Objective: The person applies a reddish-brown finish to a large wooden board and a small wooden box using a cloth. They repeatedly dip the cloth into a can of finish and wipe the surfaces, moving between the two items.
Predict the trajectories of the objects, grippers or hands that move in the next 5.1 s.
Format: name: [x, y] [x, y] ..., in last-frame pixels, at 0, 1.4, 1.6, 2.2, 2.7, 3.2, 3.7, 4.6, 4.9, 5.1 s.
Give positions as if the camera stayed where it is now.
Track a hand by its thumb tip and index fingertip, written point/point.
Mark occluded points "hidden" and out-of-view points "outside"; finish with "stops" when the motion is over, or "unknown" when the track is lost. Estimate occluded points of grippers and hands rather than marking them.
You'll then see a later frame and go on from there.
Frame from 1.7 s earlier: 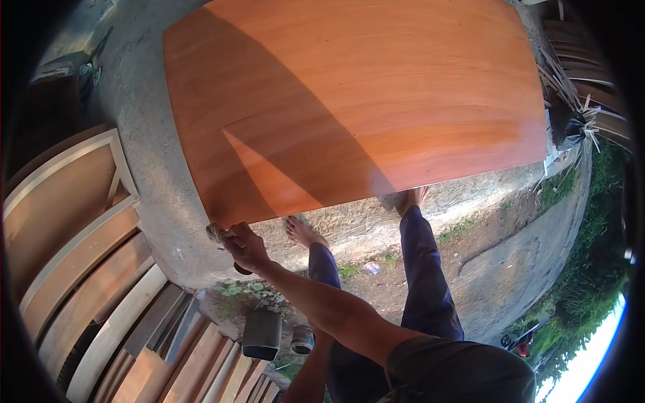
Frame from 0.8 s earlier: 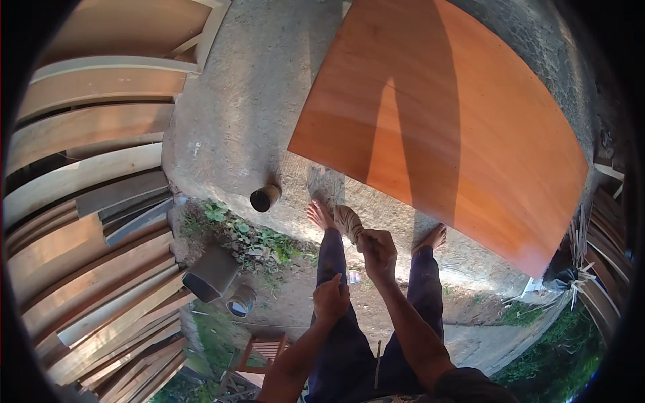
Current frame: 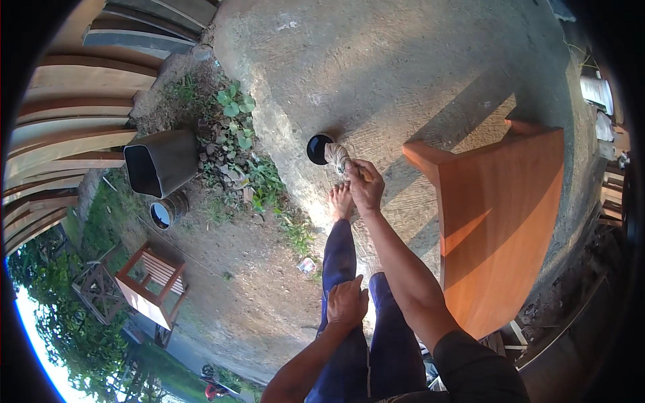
cloth-wrapped brush: [339, 158] [337, 152] [346, 158] [425, 201] [478, 281] [479, 298] [463, 336] [465, 329] [481, 291] [493, 254]
left hand: [365, 292]/[360, 277] [365, 282]/[359, 266] [362, 281]/[358, 267] [360, 286]/[357, 277] [376, 276]/[375, 263] [383, 279]/[380, 266] [383, 294]/[380, 281] [381, 295]/[379, 284] [385, 291]/[383, 280] [388, 285]/[388, 275]
right hand: [348, 166]/[351, 164] [344, 153]/[350, 154] [360, 156]/[361, 161] [433, 234]/[430, 223] [471, 300]/[469, 298] [475, 308]/[472, 306] [460, 344]/[458, 343] [459, 333]/[459, 334] [477, 293]/[475, 295] [488, 256]/[488, 258]

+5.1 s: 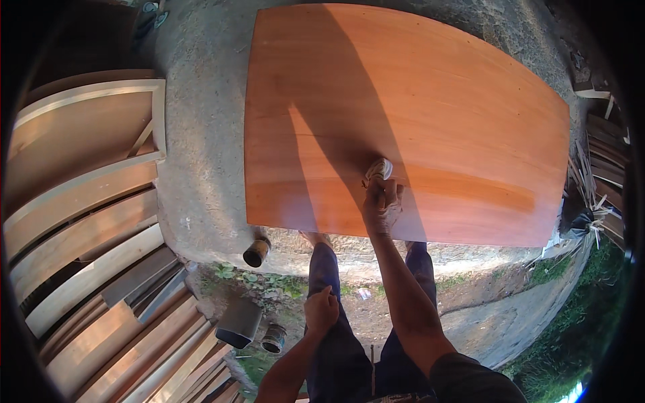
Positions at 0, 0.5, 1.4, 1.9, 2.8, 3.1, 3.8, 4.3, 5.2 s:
cloth-wrapped brush: [379, 171] [239, 168] [436, 195] [306, 162] [439, 159] [510, 179] [559, 201] [559, 210] [313, 122]
left hand: [333, 296]/[330, 288] [320, 299]/[315, 293] [324, 290]/[320, 281] [316, 285]/[313, 277] [324, 282]/[320, 273] [339, 285]/[333, 277] [361, 293]/[355, 284] [362, 299]/[355, 285] [339, 301]/[332, 287]
right hand: [373, 183]/[378, 183] [230, 182]/[233, 181] [445, 203]/[444, 206] [305, 180]/[309, 179] [449, 168]/[448, 171] [517, 185]/[514, 187] [564, 205]/[562, 206] [561, 212]/[559, 214] [302, 134]/[306, 131]

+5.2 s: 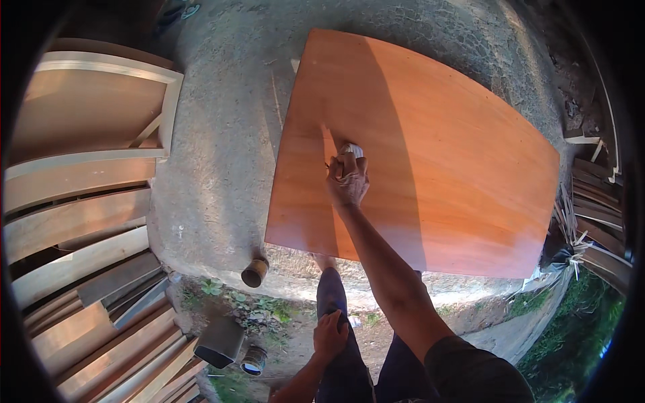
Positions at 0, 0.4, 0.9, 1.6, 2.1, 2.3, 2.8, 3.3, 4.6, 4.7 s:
cloth-wrapped brush: [351, 152] [245, 162] [296, 173] [515, 233] [278, 290] [254, 287] [252, 277] [253, 277] [255, 303] [267, 302]
left hand: [347, 326]/[339, 312] [338, 324]/[331, 311] [342, 324]/[335, 311] [348, 345]/[339, 337] [344, 347]/[337, 339] [338, 348]/[332, 340] [334, 347]/[328, 340] stops
right hand: [338, 162]/[343, 160] [248, 161]/[252, 161] [304, 177]/[308, 180] [521, 245]/[524, 239] [290, 294]/[291, 289] [262, 288]/[262, 283] [253, 276]/[253, 272] [253, 275]/[256, 271] [283, 292]/[278, 295] [299, 288]/[289, 291]

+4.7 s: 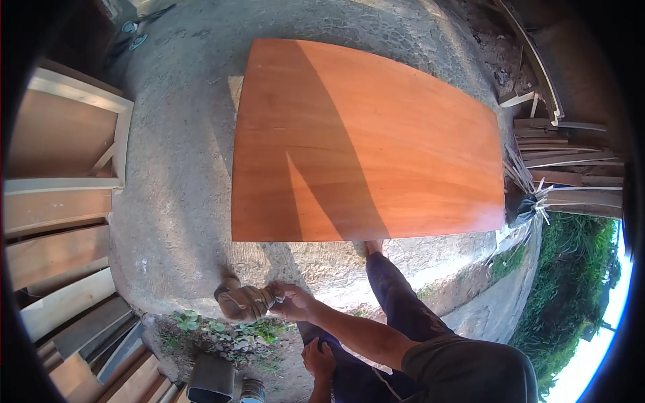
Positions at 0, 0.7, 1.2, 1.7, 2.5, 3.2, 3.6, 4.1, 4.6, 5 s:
cloth-wrapped brush: [247, 303] [431, 150] [426, 148] [489, 175] [461, 159] [305, 122] [217, 126] [247, 109] [381, 118] [463, 148]
left hand: [325, 345]/[317, 339] [384, 310]/[372, 299] [379, 295]/[368, 286] [385, 307]/[375, 297] [371, 300]/[362, 294] [350, 294]/[340, 287] [344, 287]/[338, 284] [346, 284]/[338, 278] [348, 290]/[339, 283] [361, 292]/[351, 289]
right hand: [277, 281]/[267, 287] [448, 159]/[444, 159] [436, 152]/[434, 153] [496, 178]/[495, 178] [461, 166]/[462, 166] [294, 131]/[298, 128] [215, 132]/[219, 133] [253, 108]/[254, 112] [388, 120]/[388, 122] [468, 151]/[467, 152]

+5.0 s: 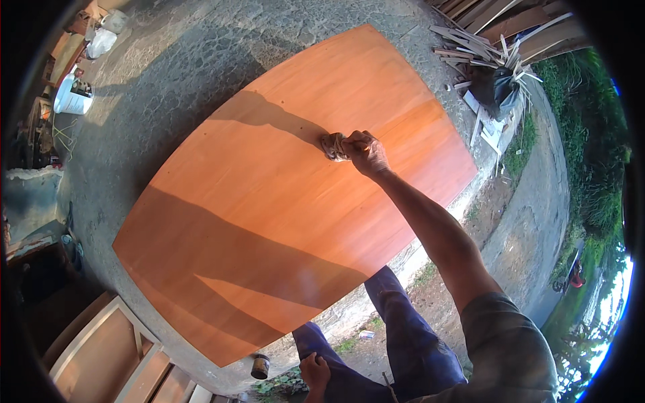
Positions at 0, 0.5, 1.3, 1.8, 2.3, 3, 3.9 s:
cloth-wrapped brush: [336, 147] [437, 96] [374, 103] [213, 214] [150, 287] [146, 306] [393, 97]
left hand: [321, 358]/[315, 355] [344, 348]/[336, 345] [335, 353]/[330, 351] [325, 356]/[321, 352] [300, 363]/[299, 360] [307, 363]/[305, 359] [338, 352]/[333, 349]
right hand: [345, 145]/[348, 143] [443, 95]/[443, 94] [372, 105]/[375, 104] [213, 224]/[214, 221] [149, 296]/[150, 293] [149, 306]/[149, 303] [401, 89]/[402, 91]

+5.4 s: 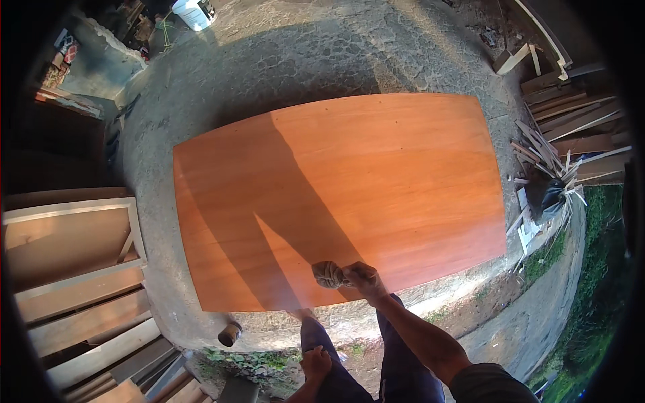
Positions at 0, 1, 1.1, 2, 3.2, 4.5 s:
cloth-wrapped brush: [330, 275] [291, 357] [292, 359] [303, 357] [301, 365] [168, 345]
small can of finish: [230, 333] [230, 333] [230, 333] [230, 333] [230, 334] [183, 368]
left hand: [325, 352]/[321, 348] [296, 371]/[295, 367] [292, 379]/[290, 375] [275, 324]/[266, 324] [236, 336]/[234, 335] [188, 352]/[192, 353]
right hand: [344, 273]/[345, 273] [309, 360]/[308, 358] [309, 360]/[307, 359] [324, 350]/[322, 351] [306, 359]/[307, 361] [168, 336]/[170, 332]

